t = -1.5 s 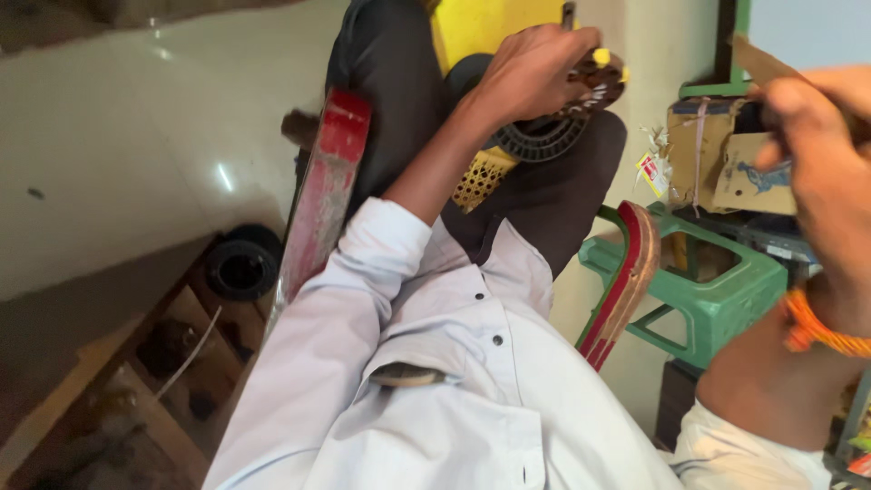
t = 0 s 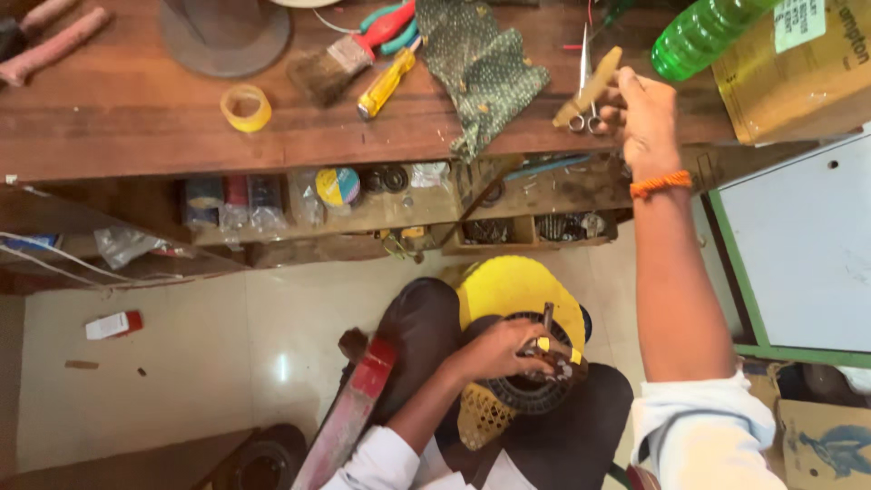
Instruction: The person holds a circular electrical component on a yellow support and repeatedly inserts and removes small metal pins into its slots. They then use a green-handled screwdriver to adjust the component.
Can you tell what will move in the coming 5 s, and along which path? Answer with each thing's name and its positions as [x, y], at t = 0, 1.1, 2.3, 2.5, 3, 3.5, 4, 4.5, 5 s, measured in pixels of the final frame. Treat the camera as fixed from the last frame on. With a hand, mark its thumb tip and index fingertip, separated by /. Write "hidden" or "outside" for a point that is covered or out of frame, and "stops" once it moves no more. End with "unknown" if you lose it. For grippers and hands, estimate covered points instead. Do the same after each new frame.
green-handled screwdriver: [610, 16] hidden [645, 390] [634, 383] [623, 388] [634, 381] [606, 351] [595, 360] [620, 395]
circular motor stator with metal shaft: [550, 357] [564, 368] stops
left hand: [553, 373]/[561, 343] [547, 388]/[562, 316] [556, 389]/[572, 348] [556, 390]/[573, 345] [554, 386]/[565, 357] stops
right hand: [622, 67]/[607, 69] [733, 227]/[748, 205] [619, 389]/[681, 372] [604, 380]/[650, 368] [596, 379]/[631, 387] [605, 375]/[650, 366] [586, 353]/[610, 334] [579, 358]/[598, 321] [601, 396]/[641, 375]

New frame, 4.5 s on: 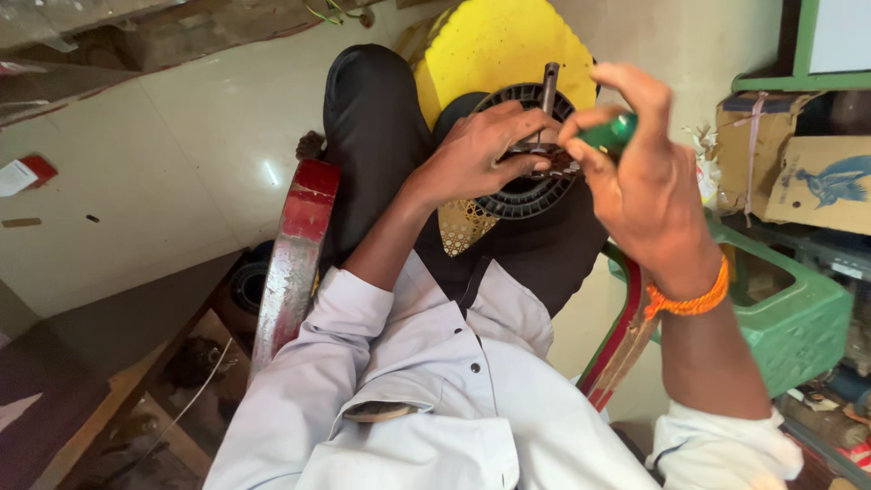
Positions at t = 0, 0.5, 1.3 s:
green-handled screwdriver: [602, 137] [629, 180] [599, 151]
left hand: [547, 170]/[556, 129] [545, 167]/[556, 128] [536, 158]/[540, 134]
right hand: [577, 134]/[614, 71] [602, 182]/[663, 147] [564, 161]/[554, 142]

